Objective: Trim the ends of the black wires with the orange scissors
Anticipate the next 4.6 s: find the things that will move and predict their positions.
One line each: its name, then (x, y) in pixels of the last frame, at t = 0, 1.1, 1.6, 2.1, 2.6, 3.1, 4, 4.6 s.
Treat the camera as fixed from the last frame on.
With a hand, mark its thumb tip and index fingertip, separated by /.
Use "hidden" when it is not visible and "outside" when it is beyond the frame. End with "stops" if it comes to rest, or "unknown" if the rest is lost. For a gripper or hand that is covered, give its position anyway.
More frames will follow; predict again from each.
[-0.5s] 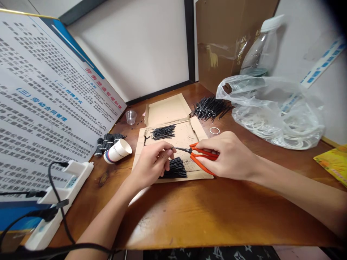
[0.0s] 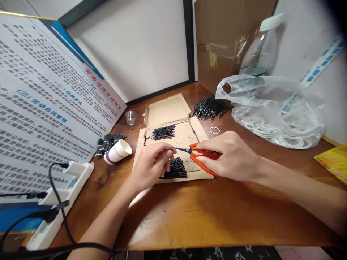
left hand: (173, 151)/(176, 157) (172, 151)/(175, 156) (173, 151)/(174, 155) (173, 151)/(173, 156) (173, 151)/(173, 155) (174, 154)/(171, 156) stops

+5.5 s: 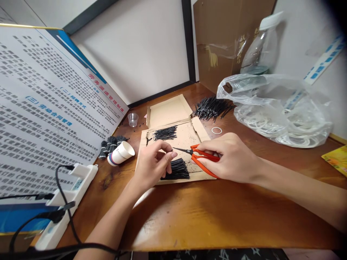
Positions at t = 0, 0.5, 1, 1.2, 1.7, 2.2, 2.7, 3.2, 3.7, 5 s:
orange-handled scissors: (198, 155) (198, 155) (203, 145) (202, 144) (202, 145) (202, 147) (201, 146) (202, 148) (201, 150) (199, 154)
short black wire: (170, 150) (170, 150) (170, 136) (168, 139) (167, 138) hidden hidden hidden hidden hidden
short black wire: hidden hidden hidden hidden hidden hidden (174, 162) (173, 154) (170, 147) (170, 147)
left hand: (176, 153)/(170, 155) (176, 153)/(170, 155) (173, 139)/(171, 139) (170, 140)/(170, 139) (163, 139)/(165, 142) (170, 146)/(172, 149) (173, 164)/(173, 168) (172, 157)/(173, 160) (172, 149)/(175, 151) (173, 149)/(178, 155)
right hand: (196, 155)/(198, 159) (196, 155)/(198, 159) (202, 145)/(206, 149) (202, 146)/(207, 150) (202, 145)/(211, 153) (200, 148)/(208, 153) (199, 147)/(208, 154) (200, 148)/(206, 152) (199, 151)/(207, 157) (199, 154)/(198, 155)

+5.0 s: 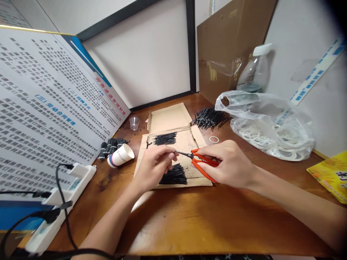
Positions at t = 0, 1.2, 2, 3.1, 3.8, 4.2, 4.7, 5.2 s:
orange-handled scissors: (198, 160) (199, 159) (199, 158) (198, 160) (199, 159) (199, 159) (198, 159) (201, 153)
left hand: (175, 153)/(178, 160) (175, 154)/(179, 157) (176, 154)/(178, 158) (176, 155)/(177, 157) (176, 155)/(178, 158) (175, 154)/(179, 158) (176, 154)/(180, 159) (170, 152)/(173, 152)
right hand: (198, 159)/(197, 161) (199, 160)/(198, 161) (199, 158)/(201, 163) (199, 160)/(199, 163) (200, 161)/(200, 162) (199, 157)/(200, 161) (199, 159)/(201, 163) (202, 153)/(203, 156)

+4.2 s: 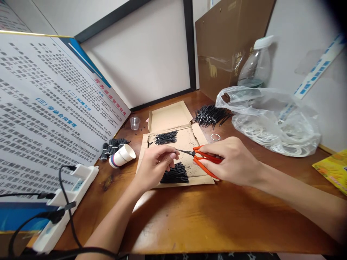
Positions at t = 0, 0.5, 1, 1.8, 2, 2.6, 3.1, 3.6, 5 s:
orange-handled scissors: (200, 157) (199, 157) (202, 151) (203, 146) (203, 147) (202, 150) (201, 150) (201, 157) (202, 145)
short black wire: hidden hidden hidden hidden hidden (176, 165) (173, 160) (171, 151) (170, 132)
left hand: (176, 153)/(180, 157) (176, 153)/(181, 158) (171, 151)/(174, 151) (170, 155)/(172, 158) (176, 166)/(177, 168) (175, 166)/(176, 170) (171, 162)/(173, 164) (173, 153)/(176, 155) (168, 133)/(168, 138)
right hand: (200, 156)/(201, 160) (200, 157)/(202, 161) (202, 151)/(204, 154) (203, 146)/(208, 150) (203, 147)/(209, 151) (202, 150)/(205, 152) (202, 150)/(204, 152) (200, 157)/(206, 163) (201, 145)/(208, 150)

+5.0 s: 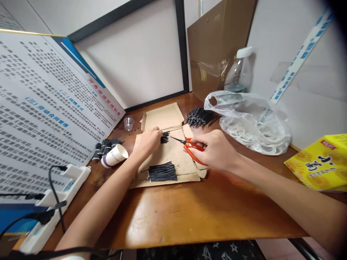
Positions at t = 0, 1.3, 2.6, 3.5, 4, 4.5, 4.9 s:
orange-handled scissors: (190, 146) (186, 158) (186, 160) (186, 161) (186, 159) (186, 157) (190, 147)
short black wire: hidden (161, 154) (162, 155) (163, 156) (162, 155) (161, 155) (160, 137)
left hand: (160, 134)/(161, 139) (163, 157)/(164, 158) (163, 157)/(167, 160) (163, 158)/(168, 161) (163, 158)/(168, 160) (162, 157)/(166, 157) (158, 140)/(161, 143)
right hand: (189, 146)/(195, 151) (185, 157)/(186, 160) (183, 159)/(186, 162) (184, 160)/(185, 162) (185, 160)/(186, 162) (186, 157)/(188, 161) (188, 147)/(192, 151)

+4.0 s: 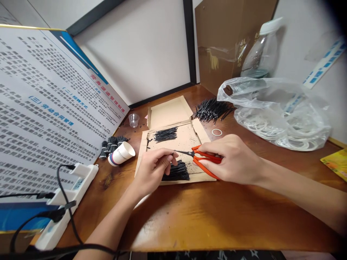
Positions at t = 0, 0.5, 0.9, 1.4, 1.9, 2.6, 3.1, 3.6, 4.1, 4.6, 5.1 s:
orange-handled scissors: (199, 157) (199, 154) (203, 143) (203, 143) (202, 147) (202, 145) (202, 147) (200, 155) stops
short black wire: (171, 152) (170, 153) (167, 133) hidden hidden hidden hidden hidden hidden hidden hidden
short black wire: hidden hidden hidden hidden hidden hidden (175, 162) (172, 156) stops
left hand: (173, 156)/(178, 158) (171, 154)/(175, 155) (165, 136)/(169, 139) (172, 159)/(173, 161) (177, 165)/(177, 167) (180, 167)/(178, 169) (178, 165)/(172, 166) (176, 158)/(178, 161) (175, 156)/(177, 160) stops
right hand: (199, 157)/(199, 159) (199, 154)/(201, 158) (201, 143)/(205, 147) (204, 143)/(208, 147) (202, 146)/(205, 149) (200, 146)/(202, 147) (203, 147)/(201, 147) (201, 156)/(199, 156) (199, 159)/(196, 158) stops

